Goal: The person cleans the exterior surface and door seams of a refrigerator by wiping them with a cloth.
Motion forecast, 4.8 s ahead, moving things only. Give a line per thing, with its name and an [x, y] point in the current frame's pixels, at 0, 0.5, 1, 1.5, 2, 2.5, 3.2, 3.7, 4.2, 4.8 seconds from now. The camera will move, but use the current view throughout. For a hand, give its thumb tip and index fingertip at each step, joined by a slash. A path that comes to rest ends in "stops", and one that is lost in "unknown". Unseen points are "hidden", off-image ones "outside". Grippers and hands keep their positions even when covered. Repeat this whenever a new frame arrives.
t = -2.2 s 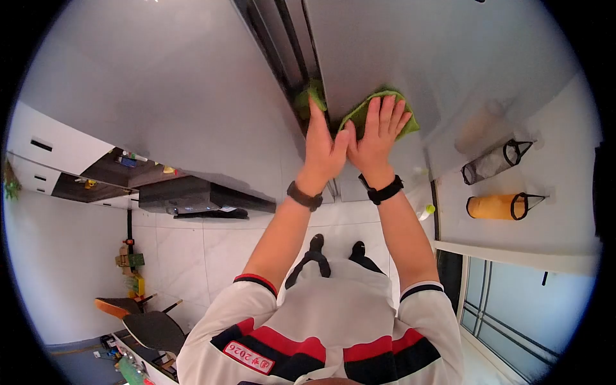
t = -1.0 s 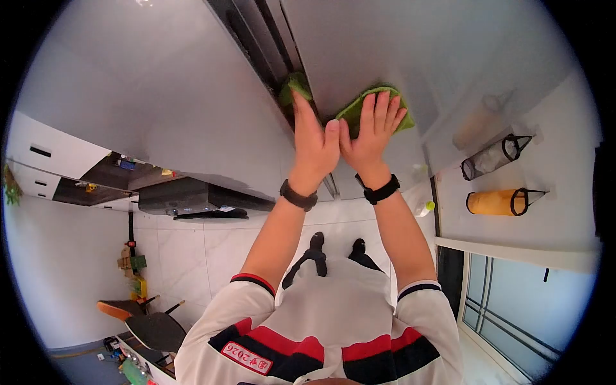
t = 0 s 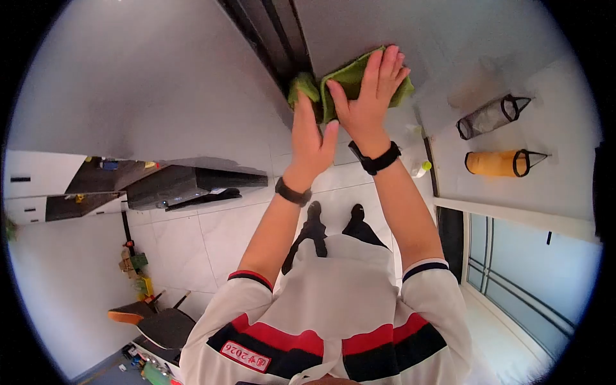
green cleaning cloth: [346, 81] [346, 112] [334, 100] [276, 98] [289, 105] [259, 79] [296, 117] [293, 123] [287, 115] [300, 137]
left hand: [336, 121]/[301, 87] [340, 132]/[313, 104] [295, 136]/[263, 96] [233, 135]/[198, 108] [246, 123]/[213, 95] [230, 110]/[184, 83] [269, 130]/[247, 105] [253, 141]/[240, 120] [249, 142]/[240, 120] [261, 153]/[258, 132]
right hand: [329, 81]/[371, 49] [354, 105]/[387, 86] [400, 85]/[442, 84] [300, 71]/[362, 46] [314, 80]/[357, 43] outside [320, 109]/[315, 85] [317, 98]/[330, 78] [317, 85]/[354, 79] [326, 125]/[357, 114]

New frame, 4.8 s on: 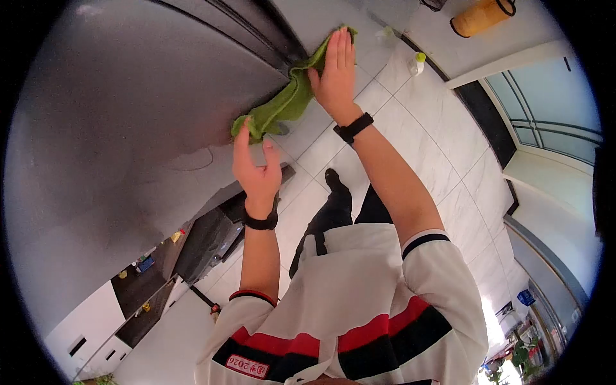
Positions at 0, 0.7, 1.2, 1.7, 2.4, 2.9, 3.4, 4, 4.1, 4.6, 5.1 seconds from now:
green cleaning cloth: [295, 96] [299, 90] [257, 110] [276, 93] [275, 116] [303, 86] [310, 77] [324, 65] [327, 65] [319, 42] [329, 64]
left hand: [266, 143]/[245, 123] [274, 131]/[253, 114] [202, 161]/[151, 168] [262, 129]/[230, 108] [269, 140]/[244, 117] [278, 128]/[250, 108] [326, 94]/[283, 75] [319, 73]/[286, 71] [321, 77]/[291, 73] [322, 59]/[275, 53] [325, 82]/[298, 78]
right hand: [311, 68]/[335, 32] [311, 75]/[338, 41] [310, 81]/[312, 47] [312, 88]/[301, 52] [302, 109]/[303, 87] [331, 63]/[337, 50] [331, 70]/[331, 58] [341, 62]/[339, 51] [342, 61]/[339, 50] [332, 41]/[330, 27] [343, 56]/[338, 44]

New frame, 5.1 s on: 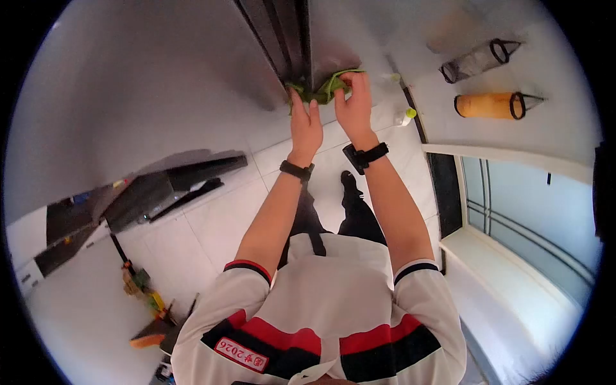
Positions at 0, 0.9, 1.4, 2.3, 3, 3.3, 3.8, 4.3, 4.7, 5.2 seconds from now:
green cleaning cloth: [325, 89] [330, 86] [327, 86] [327, 86] [327, 95] [311, 75] [316, 97] [319, 84] [342, 67] [356, 69]
left hand: [314, 102]/[291, 87] [309, 104]/[288, 89] [314, 89]/[282, 76] [300, 92]/[285, 76] [267, 127]/[265, 119] [224, 124]/[226, 119] [235, 118]/[230, 109] [245, 110]/[230, 101] [253, 99]/[235, 90] [277, 91]/[261, 81]
right hand: [342, 87]/[344, 75] [347, 86]/[348, 72] [346, 87]/[346, 74] [348, 83]/[346, 70] [337, 71]/[353, 46] [326, 59]/[340, 42] [345, 79]/[370, 68] [352, 76]/[382, 61] [364, 53]/[399, 36] [372, 58]/[406, 39]

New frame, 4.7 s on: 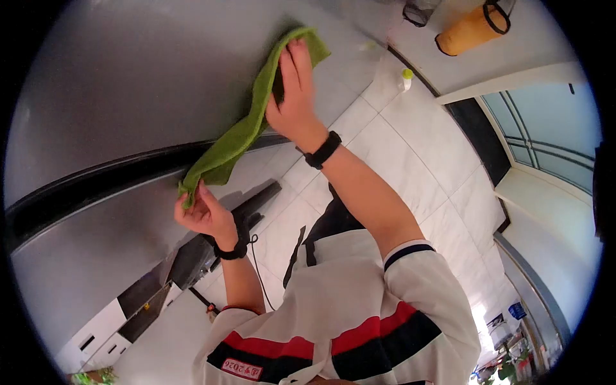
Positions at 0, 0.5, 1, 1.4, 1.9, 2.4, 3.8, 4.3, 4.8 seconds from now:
green cleaning cloth: [250, 119] [257, 118] [251, 125] [190, 139] [227, 158] [189, 158] [194, 178] [139, 203] [122, 199]
right hand: [267, 86]/[279, 49] [278, 86]/[292, 44] [264, 90]/[292, 43] [177, 96]/[198, 17] [255, 115]/[289, 82] [170, 118]/[172, 53] [207, 131]/[216, 87] [107, 163]/[67, 130] [75, 169]/[29, 125]

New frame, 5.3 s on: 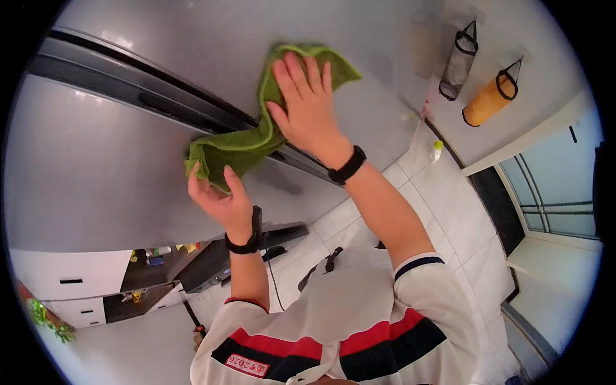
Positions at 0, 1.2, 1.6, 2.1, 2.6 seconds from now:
green cleaning cloth: [262, 127] [333, 108] [338, 110] [346, 117] [349, 113]
left hand: [227, 169]/[196, 163] [316, 132]/[292, 106] [310, 145]/[293, 126] [317, 148]/[303, 128] [317, 147]/[304, 127]
right hand: [268, 107]/[274, 65] [339, 89]/[366, 65] [335, 100]/[360, 75] [351, 108]/[376, 84] [351, 99]/[374, 76]

